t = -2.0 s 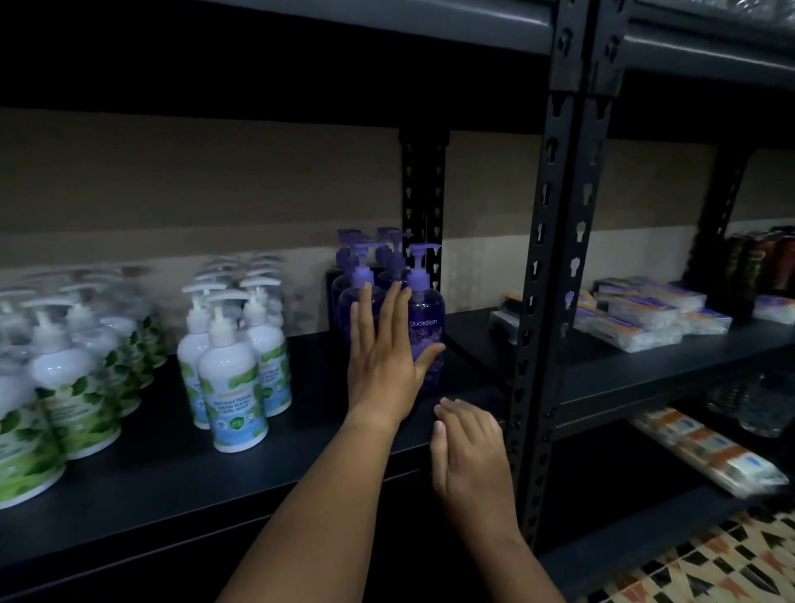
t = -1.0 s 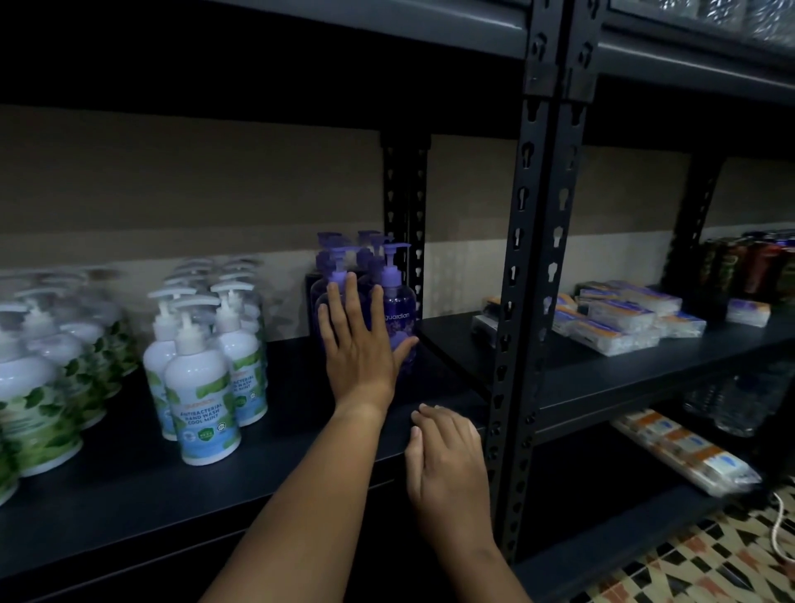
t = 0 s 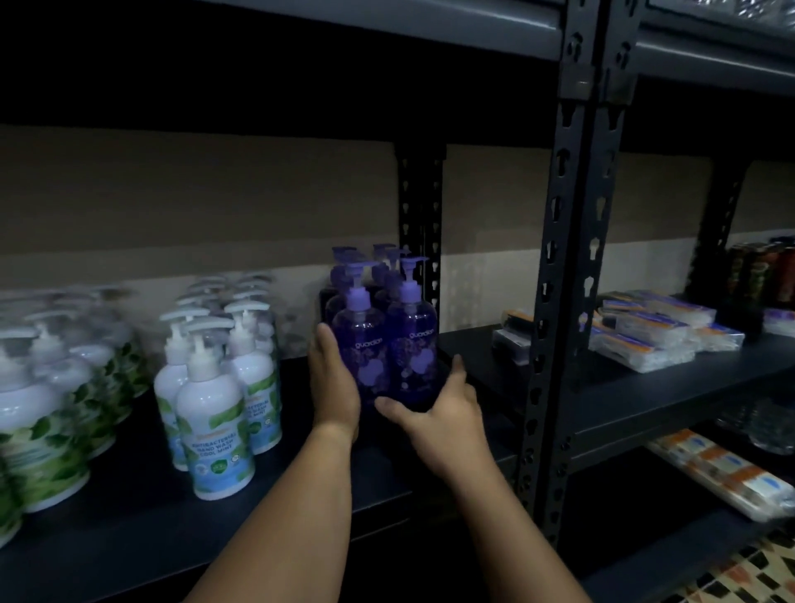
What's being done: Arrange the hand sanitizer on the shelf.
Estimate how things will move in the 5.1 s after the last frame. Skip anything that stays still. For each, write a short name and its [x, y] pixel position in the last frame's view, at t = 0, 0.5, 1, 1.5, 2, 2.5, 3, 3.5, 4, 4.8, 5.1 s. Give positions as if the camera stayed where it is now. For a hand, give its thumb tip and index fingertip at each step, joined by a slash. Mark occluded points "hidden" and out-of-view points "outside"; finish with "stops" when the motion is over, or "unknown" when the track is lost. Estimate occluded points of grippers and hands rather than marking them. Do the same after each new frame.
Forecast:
left hand: [325, 321]/[335, 321] [339, 315]/[340, 306] [371, 319]/[329, 294] [336, 315]/[343, 315] [285, 302]/[318, 309] [301, 301]/[331, 309] [397, 345]/[365, 310] [405, 348]/[366, 310] [412, 344]/[350, 293] [422, 398]/[321, 326] [350, 486]/[336, 460]
right hand: [377, 399]/[456, 349] [376, 372]/[427, 303] [383, 348]/[412, 318] [376, 379]/[405, 317] [379, 380]/[405, 320] [388, 341]/[411, 307] [388, 340]/[401, 313] [395, 336]/[405, 312] [396, 335]/[413, 303] [390, 368]/[452, 312] [351, 416]/[412, 372]

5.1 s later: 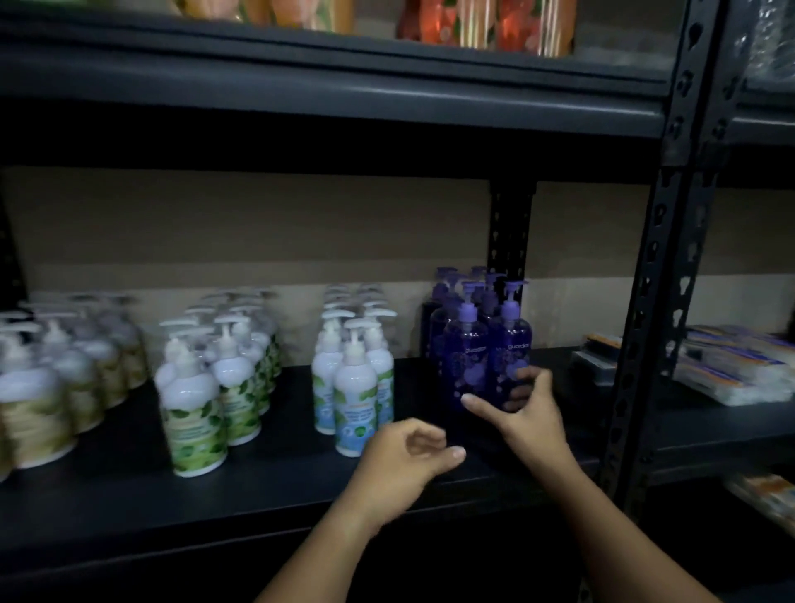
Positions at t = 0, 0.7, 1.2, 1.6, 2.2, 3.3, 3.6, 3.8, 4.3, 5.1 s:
left hand: [461, 459]/[447, 439] [369, 430]/[301, 337] [379, 418]/[322, 332] [377, 416]/[311, 334] [358, 428]/[295, 363] [302, 338]/[345, 340] [285, 329]/[319, 334] [300, 327]/[348, 334] [287, 354]/[320, 350] [120, 370]/[164, 374]
right hand: [461, 405]/[509, 377] [329, 450]/[403, 330] [328, 453]/[386, 330] [329, 454]/[384, 333] [347, 464]/[409, 350] [333, 428]/[391, 328] [337, 437]/[392, 329] [336, 438]/[391, 330] [340, 396]/[414, 324] [183, 375]/[263, 354]

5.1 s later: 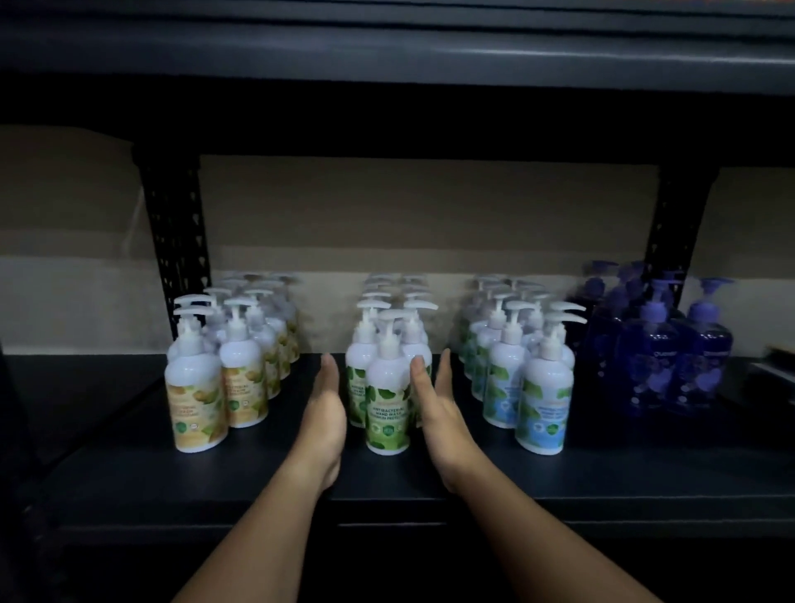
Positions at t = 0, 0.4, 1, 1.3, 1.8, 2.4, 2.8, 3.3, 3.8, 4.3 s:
left hand: [327, 347]/[342, 353] [342, 342]/[372, 347] [344, 330]/[389, 337] [324, 324]/[366, 331] [339, 315]/[386, 332] [337, 326]/[379, 331] [416, 412]/[375, 336] [419, 411]/[358, 331] [418, 410]/[363, 334] [342, 326]/[391, 337]
right hand: [410, 358]/[442, 342] [420, 342]/[429, 330] [427, 322]/[399, 330] [449, 322]/[414, 324] [439, 312]/[406, 322] [437, 330]/[413, 328] [355, 449]/[434, 330] [360, 446]/[437, 328] [359, 446]/[434, 329] [363, 437]/[434, 324]

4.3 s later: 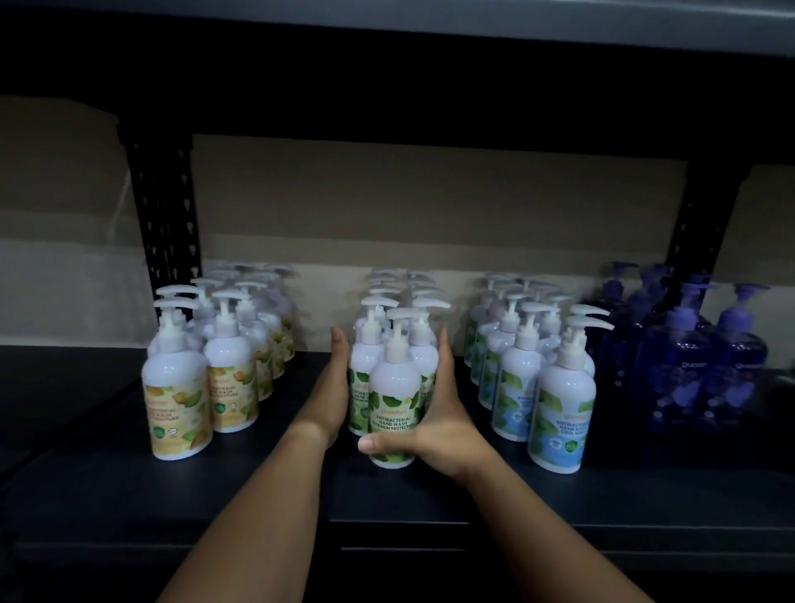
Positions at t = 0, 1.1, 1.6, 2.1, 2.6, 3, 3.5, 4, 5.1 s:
left hand: [341, 324]/[394, 337] [357, 326]/[373, 324] [343, 328]/[362, 331] [306, 421]/[303, 441] [118, 364]/[140, 390] [130, 312]/[194, 331] [136, 313]/[214, 333] stops
right hand: [361, 449]/[443, 325] [359, 453]/[443, 329] [359, 456]/[451, 331] [301, 491]/[377, 393] [110, 462]/[269, 335] [126, 429]/[262, 307] [164, 401]/[269, 310] [167, 372]/[254, 315] [276, 307]/[269, 314]

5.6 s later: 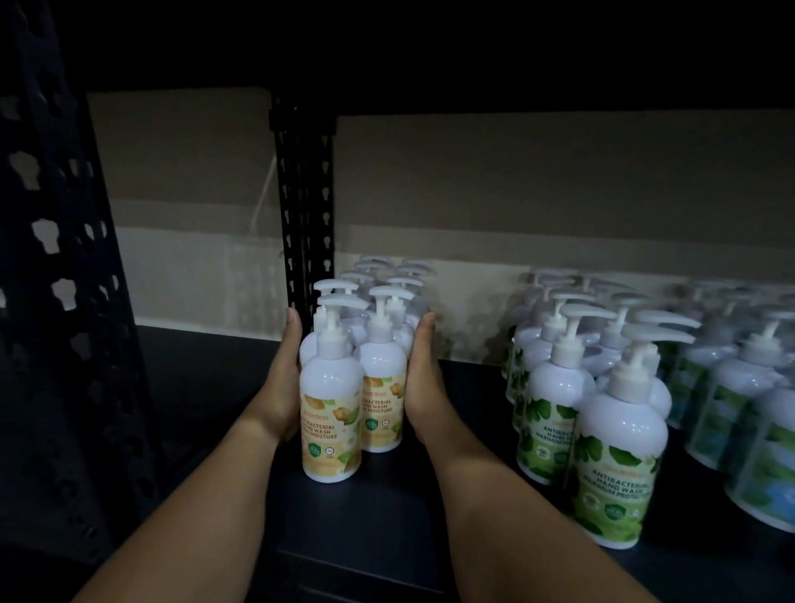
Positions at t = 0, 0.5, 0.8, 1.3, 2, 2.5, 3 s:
left hand: [298, 308]/[364, 333] [291, 310]/[358, 335] [295, 312]/[358, 336] [277, 321]/[322, 322] [382, 436]/[332, 328] [378, 428]/[332, 329] [384, 445]/[334, 329]
right hand: [425, 310]/[408, 317] [425, 325]/[407, 323] [416, 332]/[418, 327] [394, 332]/[420, 325] [362, 341]/[417, 324] stops

